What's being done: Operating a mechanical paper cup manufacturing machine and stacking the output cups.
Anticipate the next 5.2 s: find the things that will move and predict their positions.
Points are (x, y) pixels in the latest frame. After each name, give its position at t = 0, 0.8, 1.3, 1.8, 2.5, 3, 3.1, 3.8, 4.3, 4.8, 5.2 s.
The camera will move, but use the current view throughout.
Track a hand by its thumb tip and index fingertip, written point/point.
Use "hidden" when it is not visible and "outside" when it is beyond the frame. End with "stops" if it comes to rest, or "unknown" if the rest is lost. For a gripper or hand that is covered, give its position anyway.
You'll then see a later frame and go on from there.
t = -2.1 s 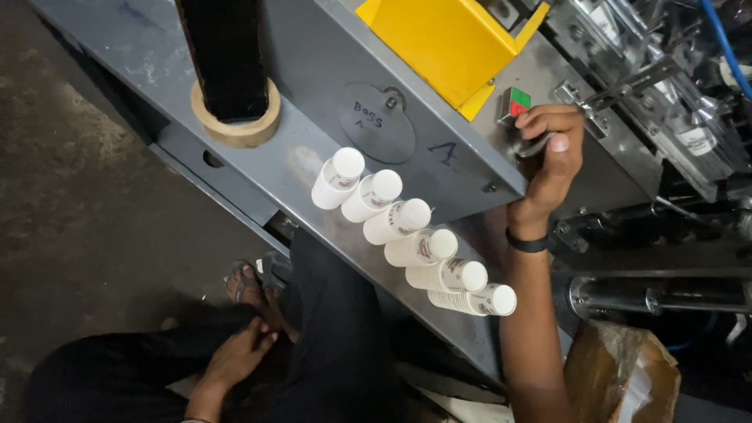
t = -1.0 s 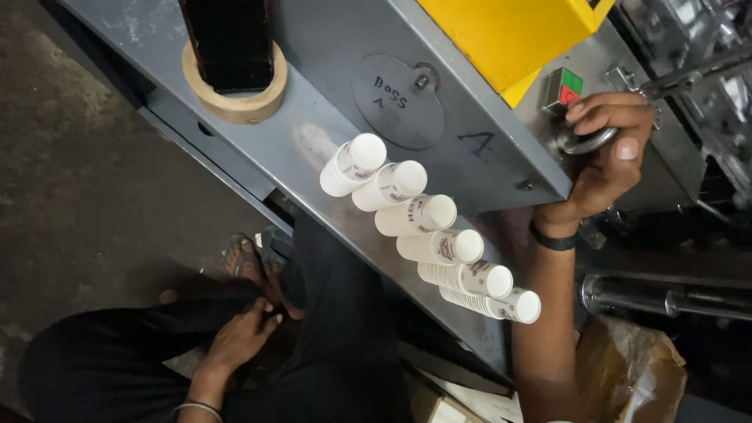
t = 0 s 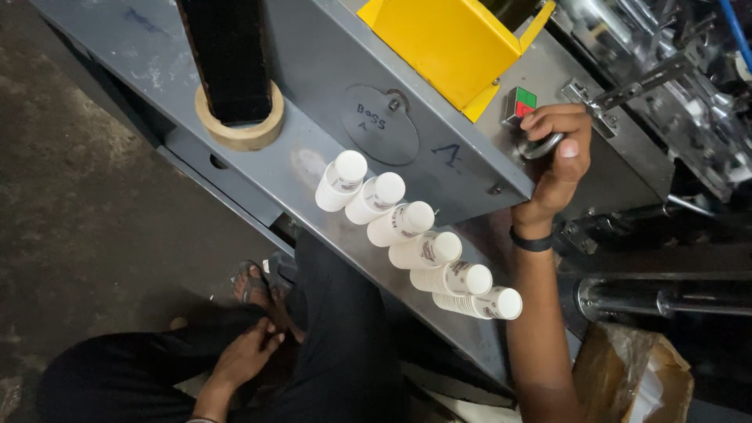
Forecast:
right hand: (573, 146)/(538, 137) (576, 152)/(543, 145) (574, 150)/(540, 141) (576, 147)/(540, 136) (575, 148)/(544, 140) (577, 146)/(541, 136) (576, 148)/(541, 137) (577, 146)/(541, 134) (575, 149)/(546, 142) (536, 161)/(560, 153) (585, 161)/(560, 145)

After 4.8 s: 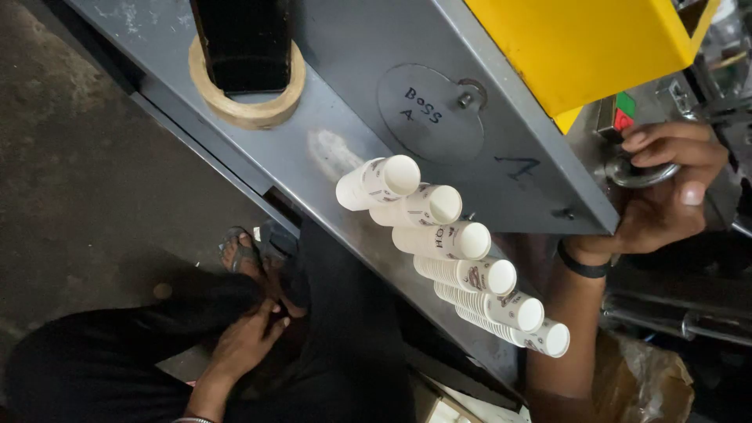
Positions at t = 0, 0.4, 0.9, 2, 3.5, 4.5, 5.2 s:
right hand: (625, 182)/(652, 172) (685, 187)/(645, 158) (605, 190)/(647, 176) (649, 192)/(636, 165) (684, 158)/(623, 132) (674, 151)/(615, 125) (680, 147)/(620, 122)

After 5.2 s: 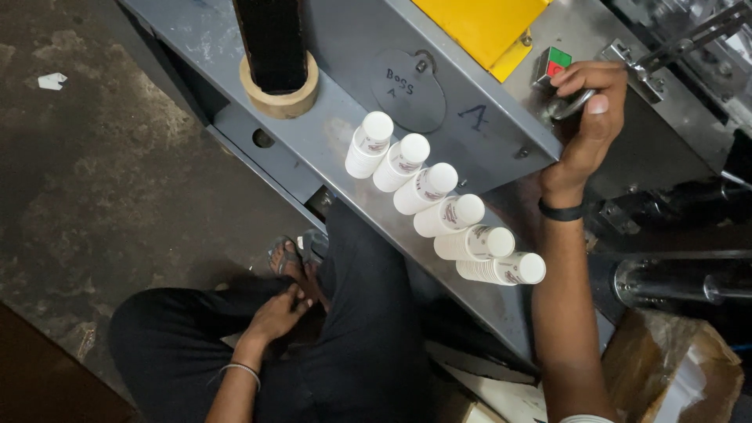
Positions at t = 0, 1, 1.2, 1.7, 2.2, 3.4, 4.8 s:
right hand: (601, 103)/(565, 96) (607, 105)/(572, 91) (609, 108)/(576, 91) (619, 111)/(578, 103) (617, 119)/(579, 97) (553, 115)/(584, 94) (578, 112)/(592, 83)

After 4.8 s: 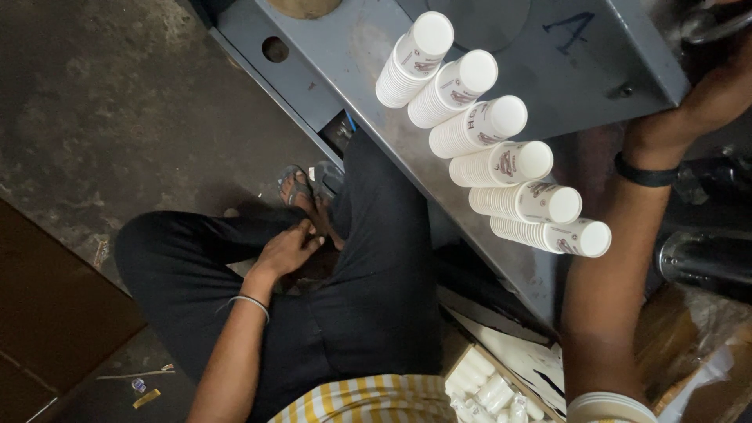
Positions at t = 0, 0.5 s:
right hand: (693, 44)/(722, 3) (706, 51)/(731, 7)

